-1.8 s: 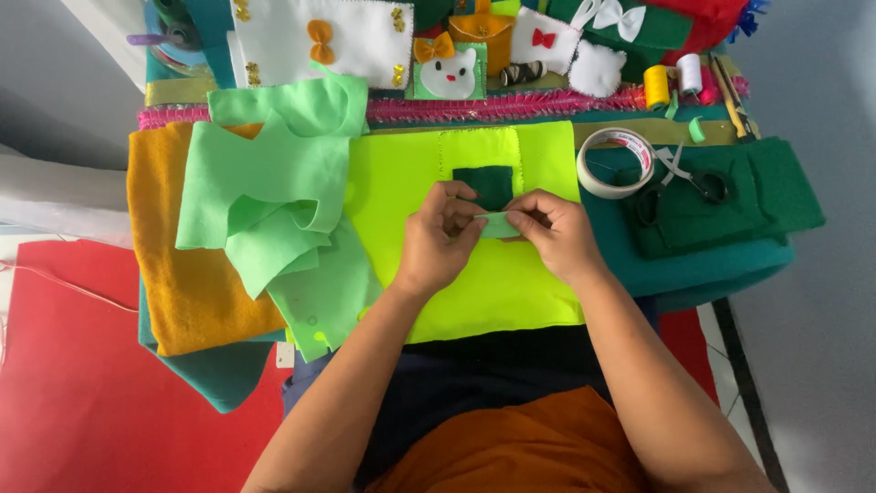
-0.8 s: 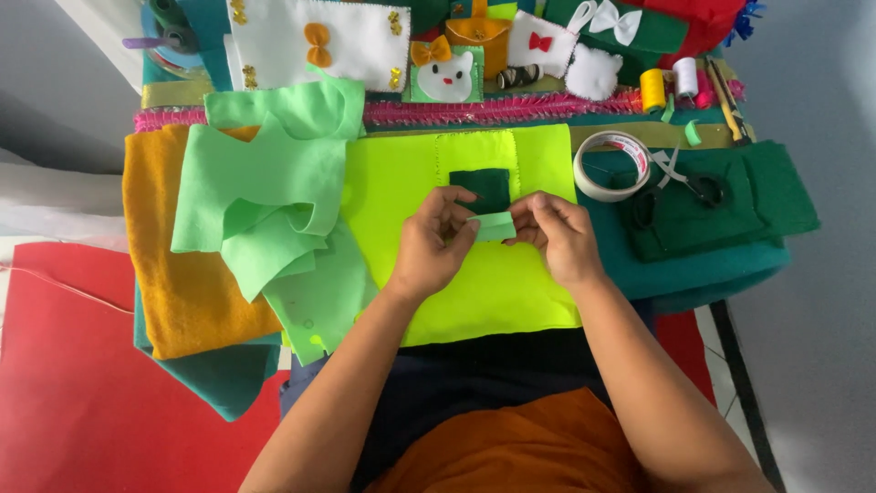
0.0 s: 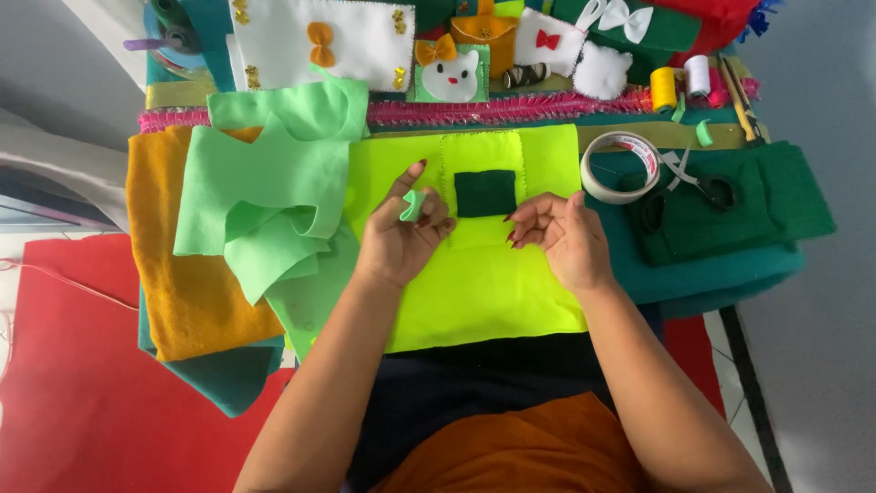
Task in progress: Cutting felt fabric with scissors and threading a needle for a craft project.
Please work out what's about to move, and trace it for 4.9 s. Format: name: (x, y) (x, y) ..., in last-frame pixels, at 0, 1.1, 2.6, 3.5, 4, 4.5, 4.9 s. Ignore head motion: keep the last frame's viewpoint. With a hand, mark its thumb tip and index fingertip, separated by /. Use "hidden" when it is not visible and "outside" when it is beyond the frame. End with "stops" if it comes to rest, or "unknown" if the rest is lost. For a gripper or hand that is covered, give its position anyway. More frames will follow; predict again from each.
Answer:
small light green felt piece: (412, 205) (476, 224) (499, 228) (499, 232) (500, 241) (502, 260) (499, 263)
left hand: (418, 207)/(420, 165) (458, 218)/(440, 177) (494, 239)/(482, 229) (489, 238)/(470, 259) (486, 240)/(472, 259) (478, 252)/(474, 265) (480, 262)/(474, 278)
right hand: (587, 193)/(519, 217) (557, 209)/(515, 207) (506, 233)/(506, 236) (504, 236)/(506, 238) (521, 228)/(514, 226) (623, 165)/(623, 161) (611, 163)/(611, 171)

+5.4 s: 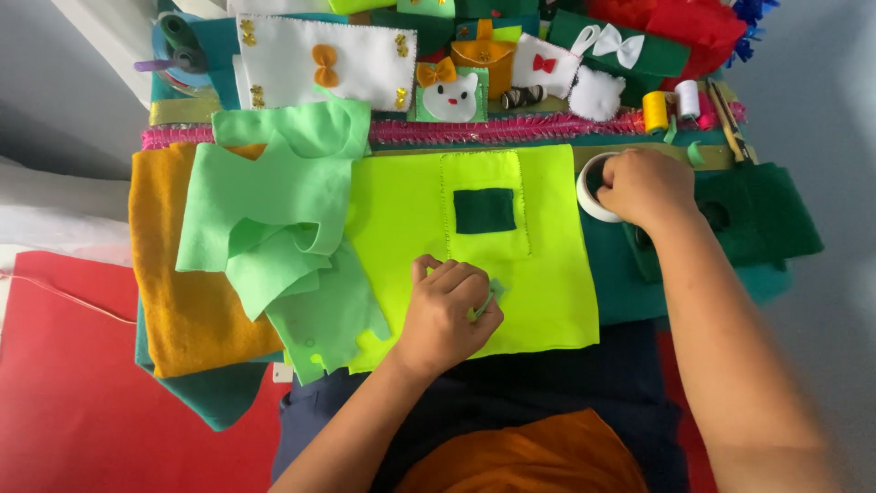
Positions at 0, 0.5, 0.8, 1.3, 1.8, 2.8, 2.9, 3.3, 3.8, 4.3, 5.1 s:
small light green felt piece: (490, 296) (510, 308) (507, 296) (510, 293) (516, 295) (576, 362) (576, 360) (551, 346) (546, 349) (533, 334) (514, 315)
sewing needle: hidden hidden hidden (657, 155) (643, 187) (578, 290) (581, 288) (559, 275) (558, 278) (543, 267) (500, 253)
left hand: (480, 298)/(471, 313) (519, 299)/(516, 290) (509, 296)/(492, 301) (503, 292)/(503, 305) (514, 296)/(502, 306) (565, 370)/(592, 291) (570, 370)/(591, 281) (551, 361)/(560, 248) (549, 366)/(559, 252) (535, 350)/(543, 237) (512, 322)/(502, 225)
right hand: (598, 188)/(607, 196) (599, 182)/(610, 185) (596, 188)/(610, 188) (651, 170)/(658, 174) (645, 202)/(651, 195) (580, 280)/(577, 273) (573, 278)/(579, 270) (572, 287)/(580, 274) (560, 294)/(559, 283) (585, 291)/(580, 303) (763, 158)/(764, 155)

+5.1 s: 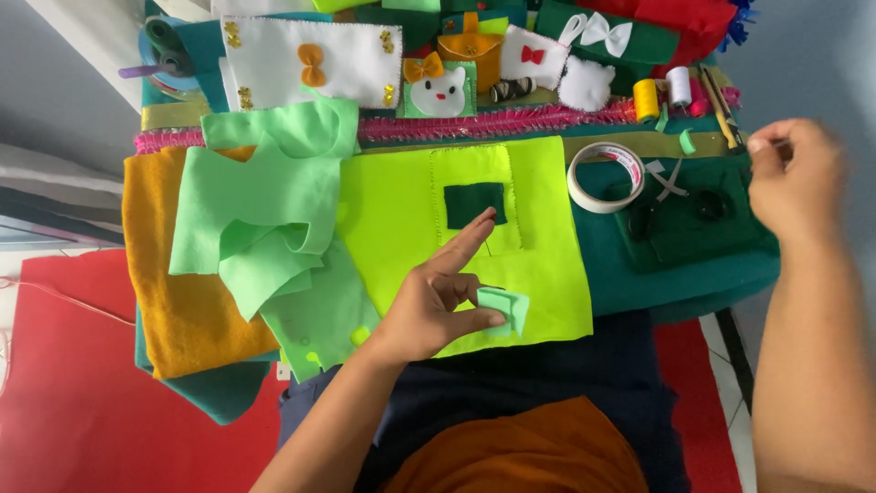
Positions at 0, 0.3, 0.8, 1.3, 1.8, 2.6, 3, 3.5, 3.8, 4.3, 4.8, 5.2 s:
small light green felt piece: (504, 311) (505, 307) (477, 286) (484, 289) (486, 286) (484, 286) (479, 274) (564, 379) (571, 395) (578, 396) (573, 392) (525, 383)
sewing needle: (489, 249) (481, 248) hidden hidden hidden hidden hidden (534, 290) hidden hidden hidden (552, 319)
spool of white thread: (679, 85) (679, 85) (679, 85) (679, 85) (679, 85) (681, 107) (683, 121) (677, 145) (673, 152) stops
left hand: (502, 318)/(490, 221) (501, 316)/(485, 222) (478, 295)/(448, 221) (482, 293)/(454, 227) (485, 291)/(473, 260) (484, 291)/(457, 296) (480, 282)/(427, 212) (562, 389)/(531, 268) (566, 403)/(558, 289) (570, 399)/(576, 304) (566, 394)/(579, 312) (519, 393)/(535, 342)
right hand: (757, 144)/(758, 141) (717, 151)/(735, 100) (578, 102)/(577, 80) (588, 49)/(589, 50) (725, 95)/(721, 77) (679, 103)/(673, 95) (602, 218)/(606, 213) (580, 300)/(586, 295) (548, 314)/(542, 284) (547, 314)/(542, 316) (562, 312)/(555, 313) (568, 303)/(553, 301)

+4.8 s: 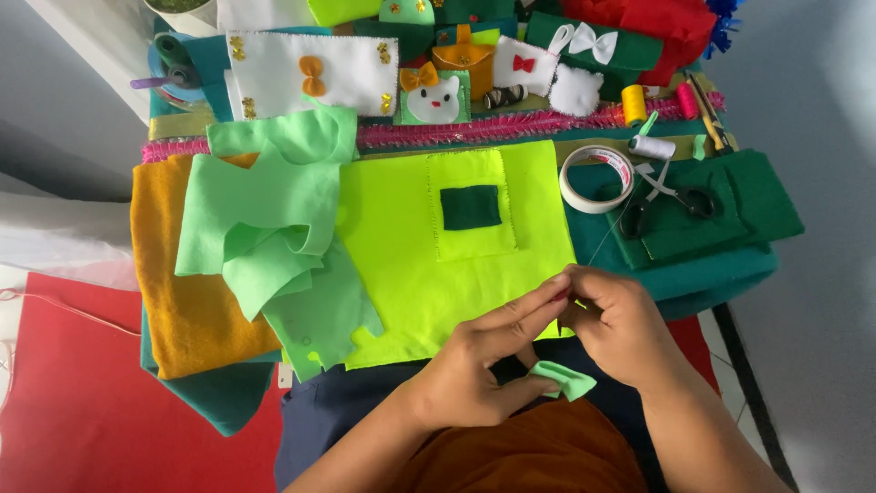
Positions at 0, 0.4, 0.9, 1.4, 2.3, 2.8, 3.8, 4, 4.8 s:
small light green felt piece: (563, 379) (517, 373) (506, 406) (540, 374) hidden hidden hidden hidden hidden
sewing needle: hidden (544, 312) (527, 363) (553, 312) stops
left hand: (557, 382)/(566, 301) (512, 382)/(527, 334) (503, 412)/(548, 362) (520, 381)/(552, 319) (532, 366)/(556, 307) (537, 365)/(557, 308) (537, 367)/(558, 308) (538, 369)/(557, 308) (532, 365)/(554, 308)
right hand: (554, 306)/(547, 308) (558, 296)/(544, 294) (547, 327)/(526, 320) (568, 321)/(576, 297) (566, 326)/(589, 356) (561, 325)/(586, 352) (565, 321)/(591, 352) (568, 322)/(600, 351) (561, 318)/(573, 345)

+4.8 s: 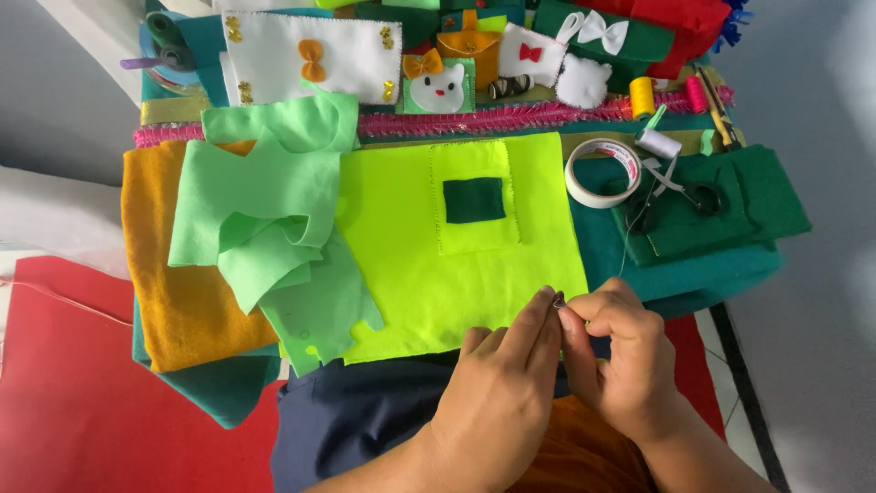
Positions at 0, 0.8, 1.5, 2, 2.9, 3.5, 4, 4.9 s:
small light green felt piece: hidden (559, 343) (571, 359) hidden hidden hidden hidden hidden
right hand: (565, 315)/(577, 342) (561, 307)/(559, 284) (595, 299)/(590, 298) (563, 312)/(567, 312) (562, 310)/(566, 310) (560, 309)/(563, 304) stops

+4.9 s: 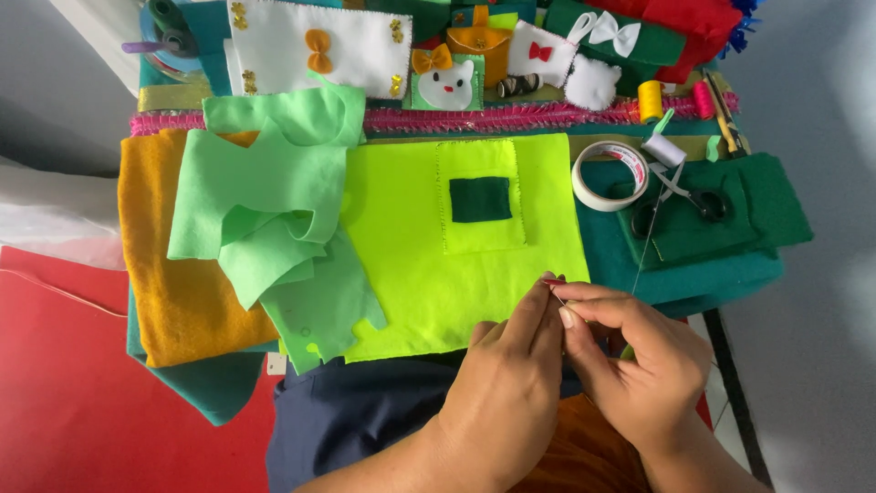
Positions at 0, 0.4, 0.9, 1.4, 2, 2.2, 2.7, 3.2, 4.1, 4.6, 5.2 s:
sewing needle: (560, 299) (557, 297) (556, 293) (561, 291) (567, 289) (560, 286) (545, 277) (558, 243) (572, 216) (599, 185) (599, 186)
left hand: (544, 352)/(560, 297) (543, 358)/(562, 298) (541, 363)/(560, 299) (543, 356)/(560, 310) (532, 342)/(555, 298) (528, 342)/(552, 296) (509, 337)/(535, 285) (525, 305)/(537, 292) (540, 287)/(551, 267) (570, 252)/(579, 238) (568, 257)/(581, 239)
right hand: (567, 311)/(570, 306) (564, 307)/(569, 302) (567, 302)/(568, 292) (565, 306)/(560, 304) (599, 278)/(578, 285) (566, 289)/(564, 295) (624, 210)/(632, 216) (672, 154)/(678, 152) (646, 225)/(692, 218) (658, 224)/(679, 243) (655, 221)/(678, 238)

